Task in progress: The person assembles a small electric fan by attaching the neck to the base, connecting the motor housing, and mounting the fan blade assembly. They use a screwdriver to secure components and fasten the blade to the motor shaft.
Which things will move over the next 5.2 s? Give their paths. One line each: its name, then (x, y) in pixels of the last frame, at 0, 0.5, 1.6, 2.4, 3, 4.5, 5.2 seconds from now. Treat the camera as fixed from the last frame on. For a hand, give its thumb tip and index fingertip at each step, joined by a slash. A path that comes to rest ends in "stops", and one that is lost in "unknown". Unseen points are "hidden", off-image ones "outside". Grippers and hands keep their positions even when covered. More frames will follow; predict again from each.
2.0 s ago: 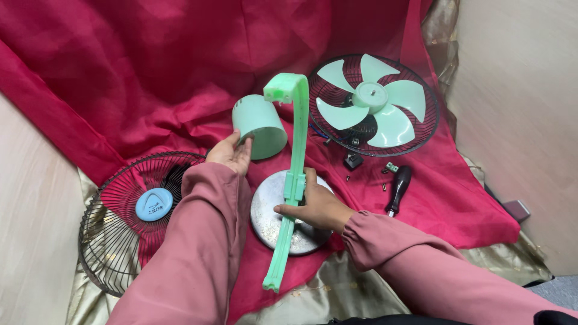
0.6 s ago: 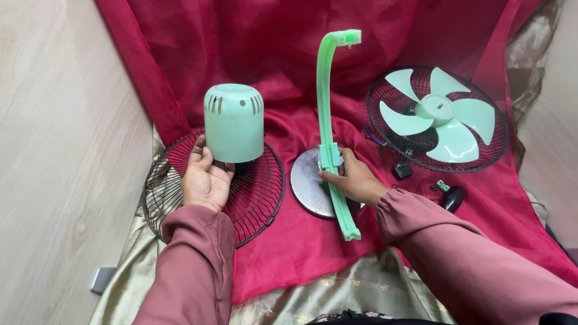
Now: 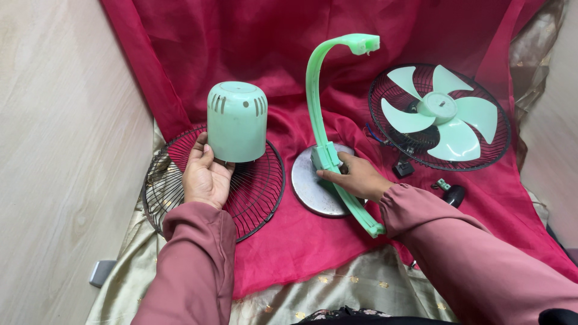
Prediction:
mint green motor housing: (237, 121) (237, 121) (240, 125) (238, 125) (223, 124) (229, 127) (354, 167)
curved green fan neck on round metal base: (326, 159) (326, 158) (329, 159) (330, 128) stops
left hand: (207, 145)/(205, 134) (208, 145)/(205, 134) (208, 146)/(206, 134) (205, 145)/(204, 132) (184, 134)/(193, 124) (194, 134)/(209, 124) (317, 153)/(331, 147)
right hand: (320, 174)/(332, 159) (321, 173)/(334, 152) (328, 176)/(338, 155) (399, 183)/(393, 180) (416, 194)/(412, 184) (409, 191)/(403, 189) (350, 213)/(391, 137)

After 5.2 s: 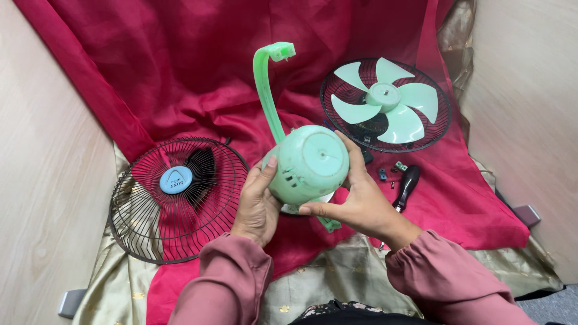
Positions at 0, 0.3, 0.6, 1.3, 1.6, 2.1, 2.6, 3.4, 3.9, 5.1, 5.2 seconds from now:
mint green motor housing: (306, 165) (329, 160) (369, 145) (358, 137) (338, 141) (301, 169) (288, 172) (315, 144) (315, 154) (400, 141) (396, 142)
left hand: (268, 157)/(285, 149) (280, 159)/(292, 158) (243, 141)/(231, 132) (281, 132)/(309, 146) (284, 139)/(312, 131) (276, 166)/(292, 149) (262, 159)/(281, 149) (265, 140)/(304, 130) (306, 149)/(323, 146) (273, 158)/(260, 147) (280, 167)/(258, 155)
right hand: (306, 209)/(337, 133) (325, 191)/(357, 132) (364, 169)/(388, 128) (360, 158)/(391, 120) (343, 165)/(363, 123) (399, 165)/(402, 162) (436, 135)/(420, 149) (351, 139)/(350, 123) (363, 139)/(340, 149) (420, 133)/(365, 135) (432, 138)/(371, 139)

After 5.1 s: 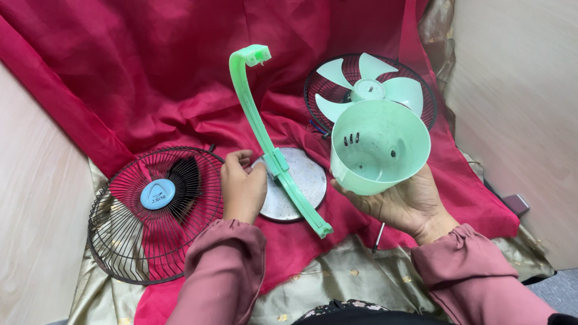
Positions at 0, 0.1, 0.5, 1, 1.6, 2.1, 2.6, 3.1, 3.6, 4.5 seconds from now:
mint green motor housing: (379, 147) (376, 146) (479, 143) (461, 156) (456, 151) stops
black knob bolt: hidden hidden hidden hidden hidden hidden hidden hidden (404, 160) (304, 164)
left hand: (259, 163)/(245, 153) (267, 172)/(244, 161) (299, 189)/(260, 163) (297, 182)/(256, 166) (298, 180)/(259, 164) (296, 180)/(259, 165) (292, 182)/(262, 159) stops
right hand: (404, 132)/(349, 136) (415, 135)/(356, 139) (514, 149)/(457, 138) (474, 173)/(453, 158) (452, 130)/(406, 152) (419, 147)/(411, 130) (392, 153)/(389, 147) (389, 157)/(391, 146) (398, 165)/(399, 154) (311, 157)/(309, 151)

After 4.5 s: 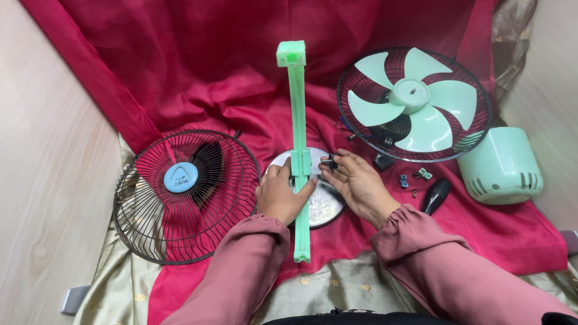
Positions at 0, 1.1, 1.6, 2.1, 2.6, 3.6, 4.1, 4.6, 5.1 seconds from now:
left hand: (313, 183)/(290, 157) (311, 184)/(297, 168) (310, 182)/(294, 166) (312, 183)/(296, 168) (312, 183)/(295, 166) (311, 184)/(293, 166) stops
right hand: (339, 158)/(337, 150) (325, 153)/(323, 167) (325, 159)/(319, 152) (324, 148)/(326, 157) (329, 159)/(325, 156) (335, 154)/(325, 157) (324, 167)/(319, 158) (316, 144)/(323, 151) (320, 160)/(322, 151)

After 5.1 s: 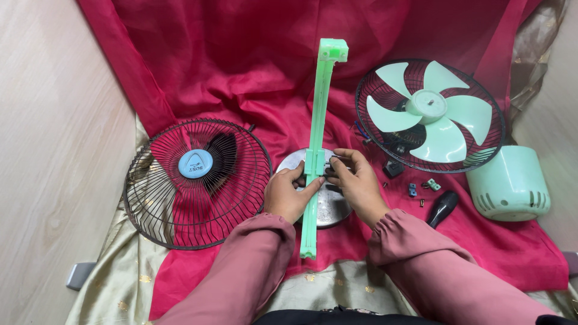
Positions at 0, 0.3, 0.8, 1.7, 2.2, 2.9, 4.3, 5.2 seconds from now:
right hand: (335, 160)/(335, 151) (336, 160)/(333, 156) (340, 161)/(338, 146) (345, 153)/(337, 151) (339, 156)/(335, 157) (337, 160)/(333, 159) (343, 161)/(336, 156) (344, 160)/(335, 161)

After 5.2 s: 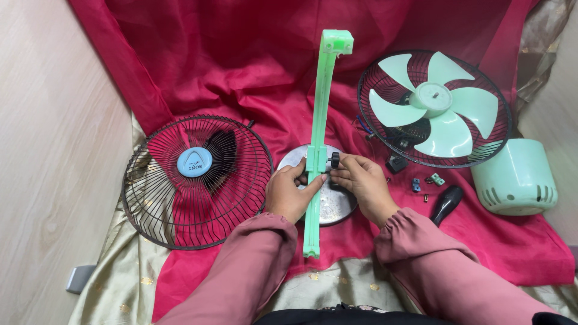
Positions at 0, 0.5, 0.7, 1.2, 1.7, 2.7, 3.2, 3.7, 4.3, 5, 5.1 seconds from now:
left hand: (326, 180)/(306, 159) (326, 180)/(306, 159) (327, 180)/(306, 158) (326, 181)/(306, 159) (326, 181)/(306, 159) (327, 181)/(307, 158) (325, 182)/(306, 159) (327, 182)/(305, 159) (331, 185)/(318, 176) (324, 178)/(312, 183) (324, 176)/(312, 183)
right hand: (346, 156)/(337, 157) (338, 148)/(337, 156) (335, 143)/(337, 150) (341, 160)/(334, 152) (335, 161)/(334, 151) (337, 148)/(334, 161) (331, 145)/(330, 155) (337, 146)/(338, 172) (332, 153)/(337, 164) (328, 151)/(333, 171) (327, 150)/(334, 170)

